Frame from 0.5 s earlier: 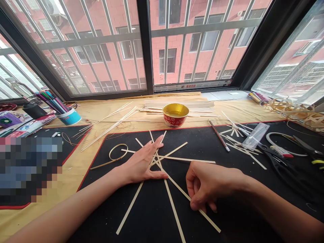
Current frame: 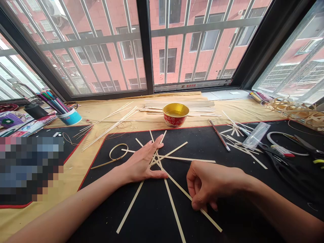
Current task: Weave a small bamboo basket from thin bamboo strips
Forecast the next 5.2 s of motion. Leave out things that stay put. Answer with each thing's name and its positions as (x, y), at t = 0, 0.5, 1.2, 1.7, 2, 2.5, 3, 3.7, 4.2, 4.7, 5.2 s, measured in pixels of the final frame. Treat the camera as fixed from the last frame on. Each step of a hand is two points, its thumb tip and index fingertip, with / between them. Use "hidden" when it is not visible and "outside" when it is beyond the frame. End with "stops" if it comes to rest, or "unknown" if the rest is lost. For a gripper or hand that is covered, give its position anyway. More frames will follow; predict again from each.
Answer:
left hand: (169, 178)/(163, 135) (168, 178)/(162, 136) (168, 179)/(163, 135) (168, 179)/(162, 136) (167, 178)/(162, 137) (168, 178)/(162, 136) (168, 178)/(162, 138) (168, 178)/(169, 145) (167, 176)/(173, 159) stops
right hand: (195, 213)/(199, 205) (195, 214)/(199, 206) (191, 207)/(198, 204) (187, 192)/(196, 196) (187, 154)/(188, 157) (184, 154)/(185, 157) (180, 150)/(178, 152) (182, 143)/(182, 140) (179, 141)/(181, 138) (180, 143)/(182, 139) (181, 141)/(184, 137)

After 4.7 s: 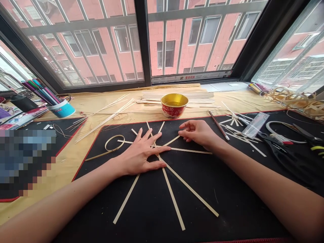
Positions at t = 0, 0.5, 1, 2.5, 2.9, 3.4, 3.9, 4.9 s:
left hand: (165, 166)/(171, 149) (165, 167)/(171, 149) (165, 166)/(171, 149) (167, 166)/(169, 133) (166, 166)/(170, 147) (166, 167)/(170, 147) (166, 166)/(168, 138) (166, 166)/(162, 129)
right hand: (178, 134)/(180, 130) (179, 132)/(182, 128) (181, 131)/(183, 126) (181, 130)/(182, 129) (181, 130)/(182, 128) (181, 130)/(182, 130) (182, 127)/(181, 126) (170, 131)/(167, 131)

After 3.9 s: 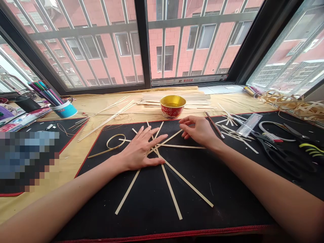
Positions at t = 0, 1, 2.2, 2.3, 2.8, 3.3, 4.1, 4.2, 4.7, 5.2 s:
left hand: (165, 162)/(167, 136) (165, 162)/(161, 128) (149, 146)/(148, 136) (140, 138)/(140, 129) (136, 135)/(138, 128) (136, 135)/(138, 127) (140, 136)/(145, 129) (146, 138)/(151, 135) (163, 159)/(163, 148) (162, 158)/(162, 147)
right hand: (181, 126)/(180, 125) (169, 129)/(166, 129) (150, 123)/(148, 124) (152, 121)/(148, 123) (150, 121)/(149, 122) (149, 129)/(148, 124) (154, 120)/(150, 120) (155, 119)/(151, 119) (161, 125)/(162, 127) (163, 130)/(161, 126)

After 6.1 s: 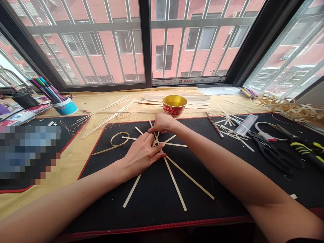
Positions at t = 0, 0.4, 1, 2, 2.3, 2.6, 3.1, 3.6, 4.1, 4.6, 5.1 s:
left hand: (166, 154)/(164, 146) (166, 154)/(164, 146) (164, 153)/(163, 146) (165, 153)/(164, 146) (165, 153)/(164, 146) (166, 154)/(164, 145) (161, 148)/(160, 129) (150, 146)/(158, 135) (146, 138)/(157, 136) unknown
right hand: (150, 134)/(155, 132) (152, 131)/(155, 130) (155, 123)/(156, 124) (154, 133)/(152, 130) (157, 134)/(150, 133) (159, 132)/(156, 130) (165, 161)/(171, 154) (167, 173)/(169, 159) (164, 154)/(169, 155) (168, 164)/(171, 158) (174, 161)/(175, 162)

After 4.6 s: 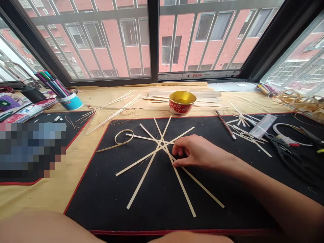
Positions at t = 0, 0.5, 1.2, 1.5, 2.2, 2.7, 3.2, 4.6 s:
red pencil with eraser: (226, 124) (226, 124) (226, 124) (226, 124) (226, 124) (226, 124) (226, 124) (205, 121)
right hand: (174, 165)/(177, 158) (180, 162)/(181, 163) (180, 165)/(184, 168) (176, 161)/(178, 161) (171, 164)/(175, 158) (171, 164)/(174, 158) (172, 161)/(174, 157) (227, 114)/(219, 107)

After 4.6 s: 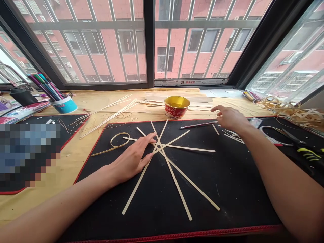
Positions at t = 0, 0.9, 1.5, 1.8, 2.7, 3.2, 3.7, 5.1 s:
red pencil with eraser: (199, 125) (177, 119) (178, 120) (178, 120) (206, 129) (203, 122) stops
left hand: (152, 153)/(157, 134) (153, 151)/(160, 143) (149, 150)/(159, 144) (148, 151)/(160, 144) (154, 154)/(165, 149) (163, 159)/(167, 147) (167, 158)/(172, 147) (171, 170)/(171, 144)
right hand: (219, 118)/(212, 112) (163, 128)/(164, 132) (163, 132)/(165, 134) (164, 132)/(165, 135) (211, 122)/(202, 122) (165, 129)/(161, 128) (150, 134)/(153, 124) (153, 129)/(154, 127)

